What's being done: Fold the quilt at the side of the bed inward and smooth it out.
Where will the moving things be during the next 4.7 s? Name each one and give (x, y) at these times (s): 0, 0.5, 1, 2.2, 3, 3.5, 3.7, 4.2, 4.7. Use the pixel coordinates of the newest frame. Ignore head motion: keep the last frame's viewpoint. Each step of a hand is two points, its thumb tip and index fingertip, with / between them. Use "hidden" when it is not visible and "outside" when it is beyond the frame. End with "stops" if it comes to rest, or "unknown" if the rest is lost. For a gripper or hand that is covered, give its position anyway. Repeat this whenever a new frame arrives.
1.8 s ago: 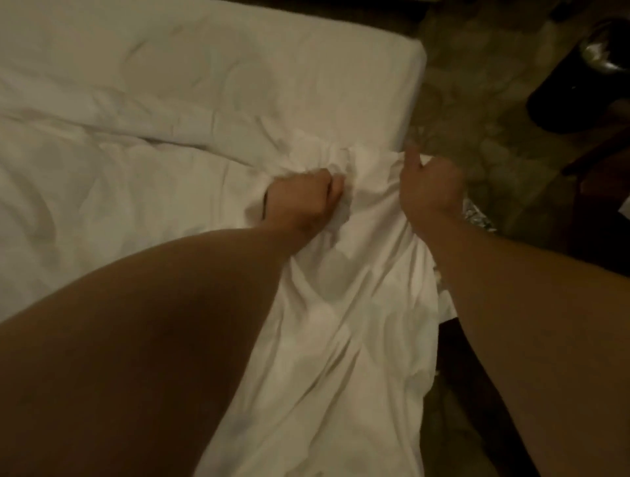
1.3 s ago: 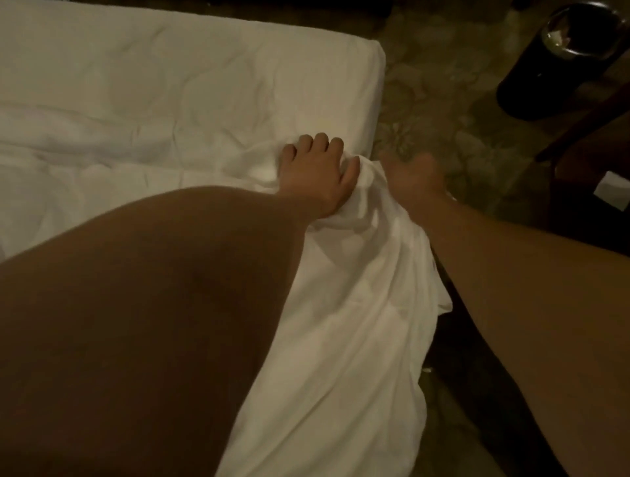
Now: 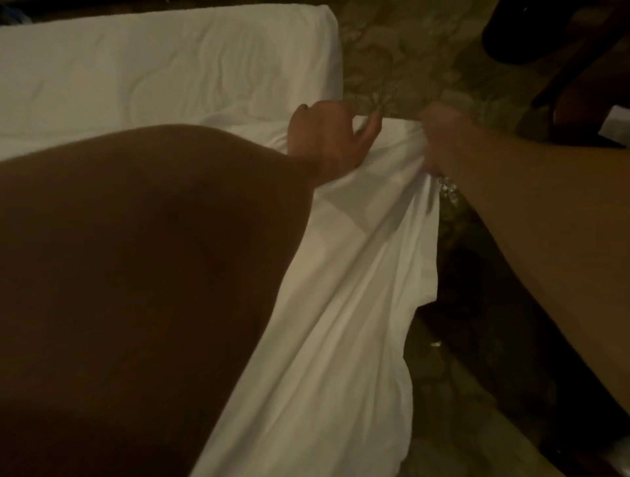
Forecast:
white quilt: (325, 295) (339, 300) (332, 288) (169, 349) (64, 412) (149, 373) (173, 314) (161, 290) (87, 356)
left hand: (375, 109)/(348, 130) (385, 159)/(357, 144) (387, 142)/(370, 128) (163, 271)/(155, 231) (173, 461)/(177, 412) (162, 290)/(169, 250) (161, 214)/(166, 181) (134, 194)/(130, 163) (76, 283)/(81, 248)

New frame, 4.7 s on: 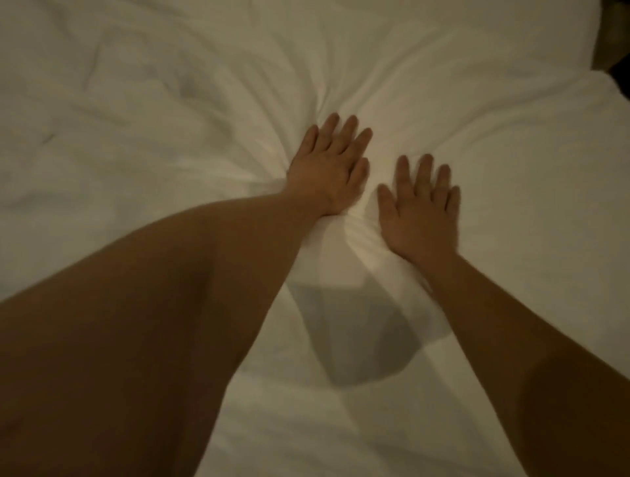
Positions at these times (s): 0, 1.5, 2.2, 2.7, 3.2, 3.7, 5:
white quilt: (325, 246) (227, 252) (223, 163) (229, 139) (194, 156) (144, 182) (66, 206)
left hand: (359, 163)/(359, 131) (216, 270)/(233, 227) (249, 76)/(258, 50) (261, 57)/(263, 50) (209, 53)/(206, 21) (154, 123)/(148, 90) (54, 252)/(72, 210)
right hand: (377, 194)/(399, 163) (237, 300)/(244, 255) (256, 87)/(271, 59) (263, 70)/(278, 46) (311, 74)/(338, 55) (175, 153)/(198, 124) (81, 269)/(109, 231)

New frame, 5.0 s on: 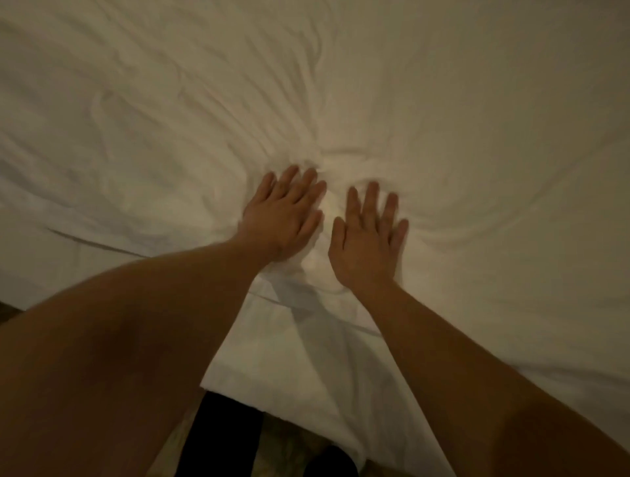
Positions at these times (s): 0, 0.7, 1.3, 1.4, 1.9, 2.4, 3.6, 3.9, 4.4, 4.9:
white quilt: (325, 167) (231, 126) (235, 111) (228, 108) (243, 118) (259, 105) (222, 107) (191, 111) (180, 108) (171, 128)
left hand: (313, 206)/(316, 174) (251, 63)/(260, 42) (230, 55)/(233, 38) (236, 48)/(240, 29) (252, 26)/(251, 6) outside (251, 15)/(256, 1) (227, 55)/(231, 38) (203, 161)/(197, 130) (191, 186)/(192, 160)
right hand: (337, 219)/(352, 188) (254, 80)/(265, 59) (281, 68)/(300, 54) (273, 54)/(290, 39) (280, 24)/(292, 10) outside (271, 31)/(290, 23) (222, 73)/(244, 62) (228, 171)/(251, 145) (204, 194)/(234, 166)

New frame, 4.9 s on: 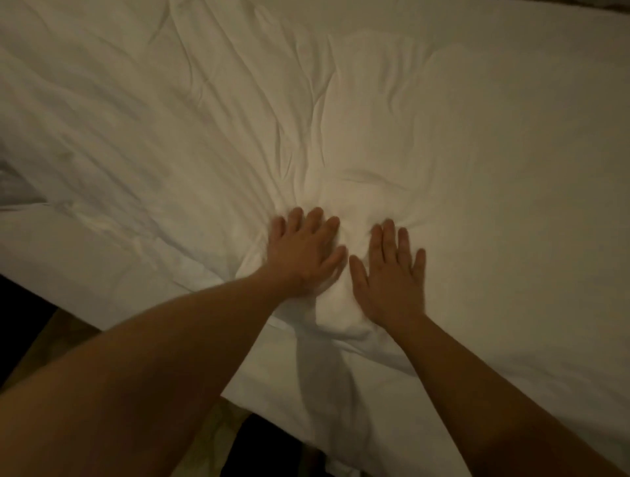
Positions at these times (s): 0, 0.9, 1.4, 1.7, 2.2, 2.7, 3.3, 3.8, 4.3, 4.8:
white quilt: (325, 187) (261, 159) (263, 130) (268, 124) (262, 119) (276, 125) (254, 141) (201, 140) (148, 120) (106, 70)
left hand: (341, 246)/(334, 216) (291, 112)/(300, 93) (289, 86)/(294, 63) (298, 67)/(308, 49) (263, 45)/(260, 31) (303, 59)/(310, 42) (267, 90)/(268, 74) (166, 145)/(177, 124) (106, 116)/(123, 93) (63, 42)/(83, 22)
right hand: (357, 256)/(381, 226) (284, 130)/(300, 109) (298, 90)/(315, 74) (301, 70)/(313, 53) (325, 61)/(349, 50) (309, 74)/(331, 59) (283, 107)/(307, 98) (265, 169)/(291, 156) (153, 159)/(184, 144) (60, 61)/(93, 47)

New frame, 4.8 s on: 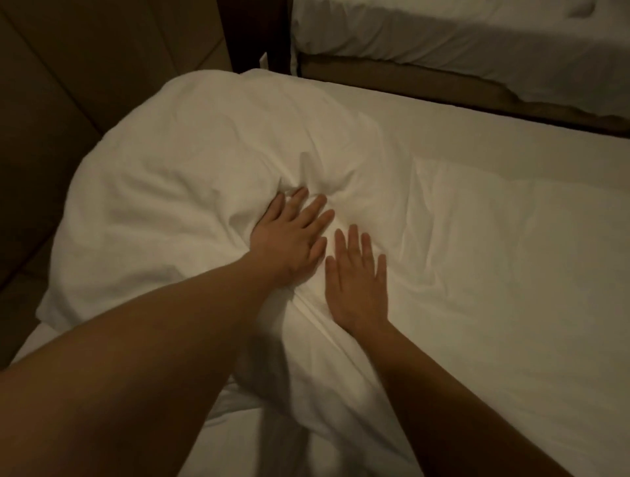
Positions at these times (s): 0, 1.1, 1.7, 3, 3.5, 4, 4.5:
white quilt: (384, 266) (363, 236) (355, 239) (305, 282) (283, 277) (279, 246) (324, 213)
left hand: (326, 234)/(331, 204) (346, 159)/(342, 140) (352, 158)/(341, 137) (203, 254)/(205, 221) (190, 258)/(192, 219) (212, 201)/(205, 165) (300, 122)/(305, 101)
right hand: (335, 260)/(342, 229) (374, 186)/(375, 168) (392, 182)/(402, 171) (216, 291)/(250, 255) (177, 288)/(212, 248) (228, 229)/(253, 196) (295, 138)/(314, 123)

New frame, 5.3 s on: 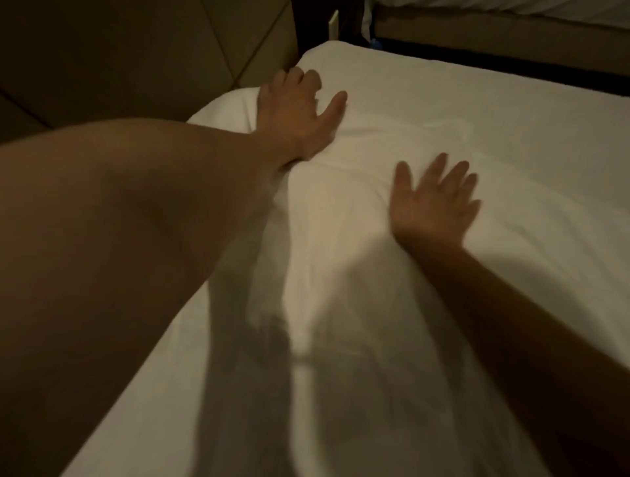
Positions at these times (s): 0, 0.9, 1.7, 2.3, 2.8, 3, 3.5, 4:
white quilt: (374, 295) (343, 410) (309, 425) (338, 431) (364, 335) (374, 306) (331, 300) (280, 333)
left hand: (338, 100)/(315, 96) (199, 305)/(189, 245) (132, 335)/(90, 300) (243, 314)/(248, 251) (323, 205)/(318, 160) (320, 183)/(308, 141) (258, 190)/(236, 163) (135, 301)/(162, 317)
right hand: (383, 175)/(419, 154) (204, 406)/(260, 334) (160, 431)/(207, 362) (290, 395)/(331, 335) (313, 229)/(337, 188) (358, 193)/(390, 156) (277, 222)/(304, 180) (166, 295)/(175, 246)

